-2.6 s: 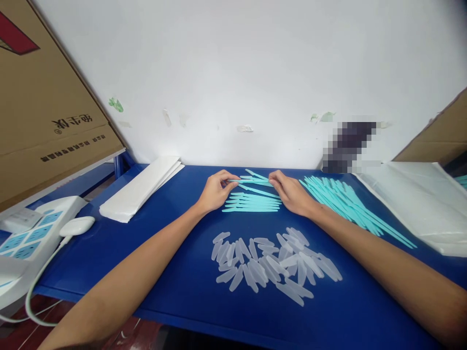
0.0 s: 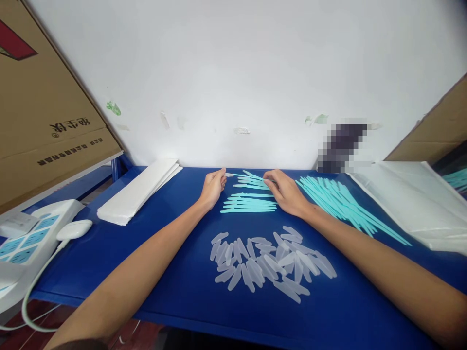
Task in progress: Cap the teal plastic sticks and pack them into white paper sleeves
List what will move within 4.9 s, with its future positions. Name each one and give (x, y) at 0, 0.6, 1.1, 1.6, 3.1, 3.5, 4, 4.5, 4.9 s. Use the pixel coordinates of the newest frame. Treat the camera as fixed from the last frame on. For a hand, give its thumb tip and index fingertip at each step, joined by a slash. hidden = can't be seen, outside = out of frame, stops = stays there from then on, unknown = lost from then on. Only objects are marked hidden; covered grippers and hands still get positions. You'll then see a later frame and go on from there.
teal plastic stick: (252, 195) (252, 195) hidden hidden (252, 180) (255, 184) (253, 183) hidden hidden
teal plastic stick: (252, 200) (252, 200) (252, 200) (252, 200) (252, 200) (252, 200) (252, 200) (252, 193) (252, 188)
clear plastic cap: (229, 175) (239, 179) hidden hidden hidden hidden hidden hidden hidden
clear plastic cap: hidden hidden hidden hidden (229, 171) (239, 182) hidden hidden hidden
left hand: (228, 166)/(219, 183) (241, 175)/(233, 188) (268, 213)/(272, 211) (285, 228)/(292, 228) (233, 174)/(233, 175) (241, 180)/(240, 185) (238, 181)/(237, 175) (288, 232)/(288, 228) (284, 215)/(282, 215)
right hand: (267, 181)/(264, 182) (265, 183)/(261, 181) (264, 193)/(262, 192) (262, 193)/(262, 195) (264, 184)/(259, 184) (263, 184)/(257, 183) (264, 184)/(259, 184) (262, 196)/(261, 195) (269, 180)/(269, 183)

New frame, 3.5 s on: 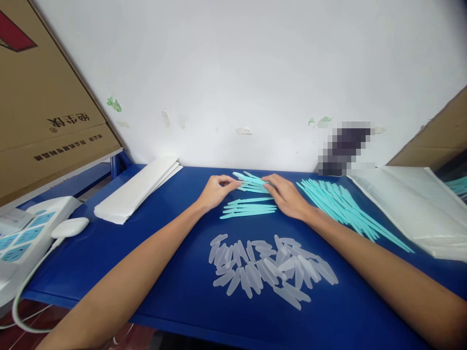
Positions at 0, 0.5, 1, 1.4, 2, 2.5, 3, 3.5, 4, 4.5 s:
teal plastic stick: (253, 200) (253, 200) (253, 194) (253, 189) (252, 182) (251, 183) (256, 186) hidden hidden hidden
teal plastic stick: (252, 205) (252, 205) (252, 205) (252, 205) (252, 205) (252, 205) (252, 205) (249, 204) (247, 202) (253, 178)
clear plastic cap: hidden hidden hidden (293, 215) (228, 179) (231, 182) hidden hidden hidden hidden
clear plastic cap: hidden hidden hidden hidden hidden hidden hidden (278, 245) (245, 184) (225, 175)
left hand: (242, 181)/(241, 186) (238, 182)/(237, 175) (289, 236)/(288, 232) (285, 218)/(283, 217) (232, 183)/(230, 178) (232, 184)/(232, 180) (236, 190)/(237, 184) (272, 236)/(282, 237) (242, 192)/(242, 191) (223, 177)/(220, 178)
right hand: (264, 185)/(257, 185) (264, 185)/(260, 186) (263, 198)/(262, 197) (270, 181)/(270, 184) (264, 185)/(259, 184) (264, 186)/(256, 183) (263, 192)/(263, 185) (260, 199)/(260, 202) (257, 201)/(261, 203) (268, 185)/(268, 189)

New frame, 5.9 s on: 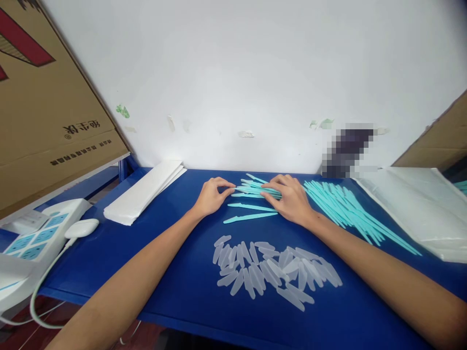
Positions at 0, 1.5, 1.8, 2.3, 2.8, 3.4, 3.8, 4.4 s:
teal plastic stick: (252, 207) (256, 183) (254, 185) (256, 195) hidden hidden hidden hidden
teal plastic stick: (250, 217) (250, 217) (250, 217) (250, 217) (263, 215) (269, 190) (262, 188) (258, 190)
clear plastic cap: hidden (227, 178) (232, 183) (238, 193) hidden hidden hidden hidden
clear plastic cap: hidden (262, 243) (262, 243) (262, 243) (269, 245) (226, 180) (228, 188) (231, 189)
left hand: (234, 189)/(236, 189) (228, 181)/(229, 180) (230, 184)/(232, 183) (236, 195)/(237, 193) (269, 250)/(269, 246) (229, 184)/(225, 181) (230, 188)/(225, 190) (229, 188)/(225, 191)
right hand: (264, 192)/(262, 188) (271, 186)/(267, 187) (270, 188)/(264, 189) (262, 195)/(260, 193) (264, 216)/(266, 215) (277, 197)/(285, 201) (271, 193)/(278, 196) (269, 192)/(280, 195)

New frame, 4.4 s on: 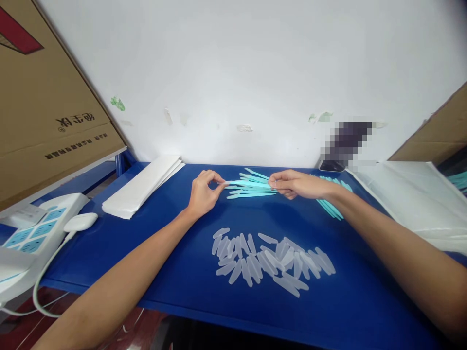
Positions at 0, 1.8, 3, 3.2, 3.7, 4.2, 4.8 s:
bundle of capped teal sticks: (252, 188) (258, 165) (279, 160) (283, 161) (282, 162) (254, 189) (249, 184)
white paper sleeve: hidden (150, 137) (199, 166) (201, 166) (202, 166) (191, 167) (205, 174)
left hand: (227, 182)/(223, 185) (151, 132)/(144, 123) (203, 162)/(209, 164) (205, 163)/(211, 164) (207, 165)/(211, 165) (197, 162)/(205, 164) (223, 174)/(222, 167)
right hand: (266, 185)/(277, 189) (258, 176)/(257, 172) (259, 166)/(273, 176) (265, 159)/(271, 175) (260, 165)/(269, 174) (251, 193)/(255, 195) (250, 194)/(248, 190)

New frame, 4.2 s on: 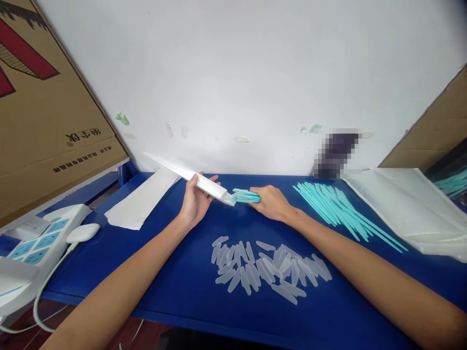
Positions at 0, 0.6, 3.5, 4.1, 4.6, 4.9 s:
white paper sleeve: (193, 178) (205, 184) hidden hidden hidden hidden
bunch of uncapped teal sticks: hidden hidden (317, 201) (310, 201) (303, 200) (301, 200)
left hand: (198, 173)/(205, 174) (223, 184)/(221, 177) (219, 188)/(220, 196) stops
right hand: (250, 201)/(254, 203) (249, 202)/(247, 198) (328, 201)/(340, 208) (303, 206)/(326, 207) (292, 206)/(316, 206) (290, 206)/(314, 205)

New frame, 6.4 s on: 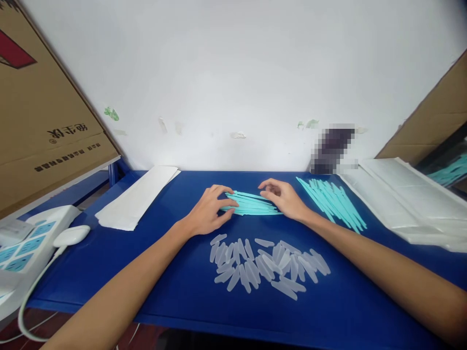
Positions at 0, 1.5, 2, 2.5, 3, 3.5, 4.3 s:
left hand: (235, 210)/(240, 208) (231, 217)/(236, 213) (235, 226)/(245, 215) (228, 213)/(239, 211) (230, 224)/(239, 209) stops
right hand: (259, 193)/(258, 192) (254, 207)/(252, 195) (254, 208)/(249, 195) (255, 205)/(249, 196) (254, 211)/(249, 197) (255, 204)/(250, 196) (256, 201)/(251, 195)

